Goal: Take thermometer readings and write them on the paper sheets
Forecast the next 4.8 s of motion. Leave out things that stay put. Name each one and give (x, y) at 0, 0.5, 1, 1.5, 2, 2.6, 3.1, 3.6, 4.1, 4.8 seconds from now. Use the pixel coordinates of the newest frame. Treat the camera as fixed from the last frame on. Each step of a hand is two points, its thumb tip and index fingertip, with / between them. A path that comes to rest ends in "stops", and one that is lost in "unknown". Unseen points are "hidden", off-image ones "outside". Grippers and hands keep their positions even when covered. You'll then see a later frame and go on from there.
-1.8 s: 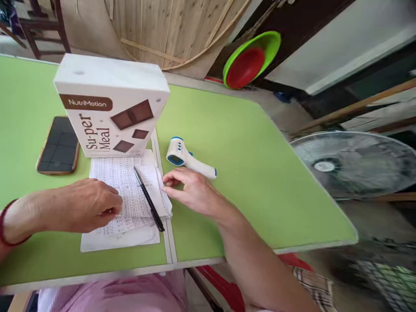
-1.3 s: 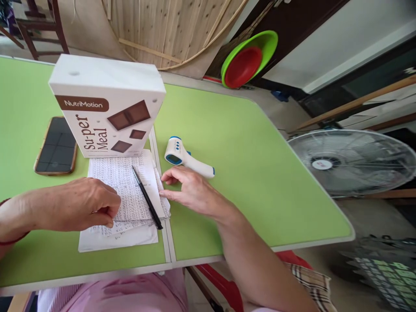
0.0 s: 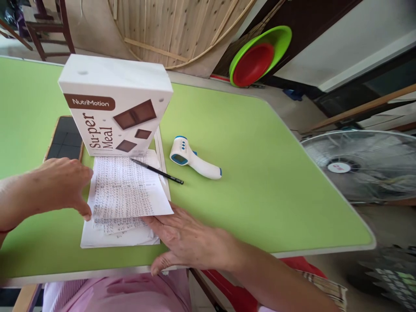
left hand: (87, 211)/(80, 193) (82, 209)/(82, 193) (85, 211)/(83, 193) (84, 210)/(83, 193) (84, 208)/(83, 192) (83, 205)/(92, 181) (82, 207)/(118, 176) (82, 208)/(117, 177) (83, 206)/(118, 177) (112, 206)/(122, 175)
right hand: (147, 279)/(127, 207) (147, 287)/(127, 209) (145, 290)/(125, 208) (148, 284)/(126, 226) (143, 262)/(130, 197) (150, 257)/(135, 222) (146, 251)/(136, 221) (146, 250)/(135, 221) (145, 255)/(136, 221) (142, 233)/(134, 201)

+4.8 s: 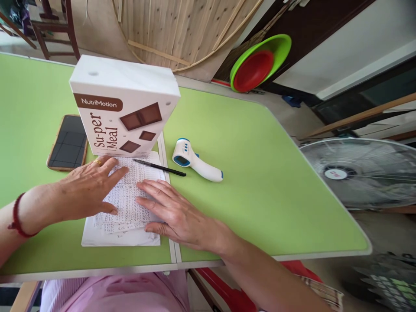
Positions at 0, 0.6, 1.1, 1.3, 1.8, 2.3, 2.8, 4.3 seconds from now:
black pen: (159, 166) (159, 166) (159, 166) (159, 166) (159, 166) (162, 176) (162, 178) (187, 182)
left hand: (114, 205)/(124, 175) (112, 216)/(133, 176) (109, 216)/(132, 178) (111, 217)/(132, 177) (112, 216)/(132, 176) (112, 218)/(135, 178) (113, 219)/(141, 185) (127, 205)/(143, 185)
right hand: (144, 233)/(136, 201) (145, 221)/(136, 202) (144, 242)/(137, 201) (144, 241)/(137, 200) (153, 193)/(150, 169) (164, 182)/(152, 178) (167, 181)/(151, 181) (193, 181)/(180, 161)

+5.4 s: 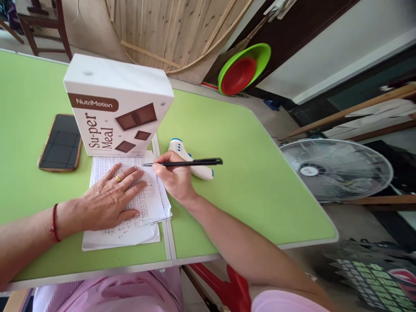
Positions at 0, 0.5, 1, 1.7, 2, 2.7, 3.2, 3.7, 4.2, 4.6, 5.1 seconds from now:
right hand: (155, 162)/(158, 164) (153, 166)/(155, 172) (151, 166)/(154, 172) (153, 166)/(156, 171) stops

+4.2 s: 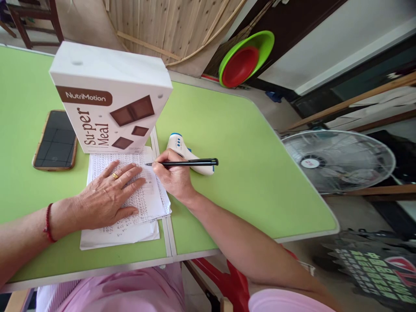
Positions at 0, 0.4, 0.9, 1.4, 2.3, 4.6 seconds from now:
black pen: (182, 163) (182, 163) (181, 163) (173, 172) (168, 178) (168, 178)
white and blue infrared thermometer: (188, 154) (188, 154) (188, 154) (188, 154) (184, 154) (143, 185)
white NutriMotion Super Meal box: (112, 102) (112, 102) (112, 102) (112, 102) hidden (125, 118)
right hand: (156, 163)/(159, 168) (155, 162)/(158, 167) (154, 162)/(157, 168) (161, 157)/(151, 155) (180, 164)/(184, 159) (128, 199)/(132, 190)

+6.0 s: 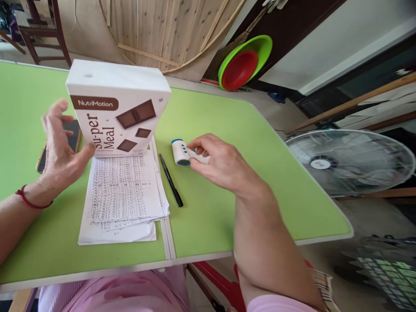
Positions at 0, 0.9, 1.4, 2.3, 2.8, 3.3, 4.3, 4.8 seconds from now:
black pen: (171, 181) (195, 168) (182, 164) (176, 171) (178, 171) (177, 171) (179, 170) (183, 168)
right hand: (188, 161)/(182, 153) (168, 157)/(165, 155) (152, 167)/(155, 165) (149, 168)/(152, 173) (150, 167)/(154, 173) (151, 167)/(154, 172) (152, 166)/(156, 171) (156, 165)/(158, 169)

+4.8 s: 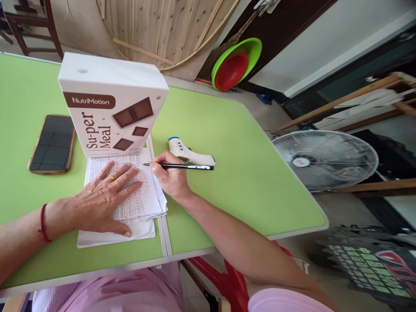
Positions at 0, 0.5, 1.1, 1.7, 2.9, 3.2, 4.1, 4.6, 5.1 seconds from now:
black pen: (179, 166) (178, 166) (178, 166) (177, 165) (157, 178) stops
right hand: (152, 163)/(154, 168) (152, 164)/(154, 169) (152, 163)/(153, 169) (151, 163)/(153, 168) (159, 160)/(147, 159) stops

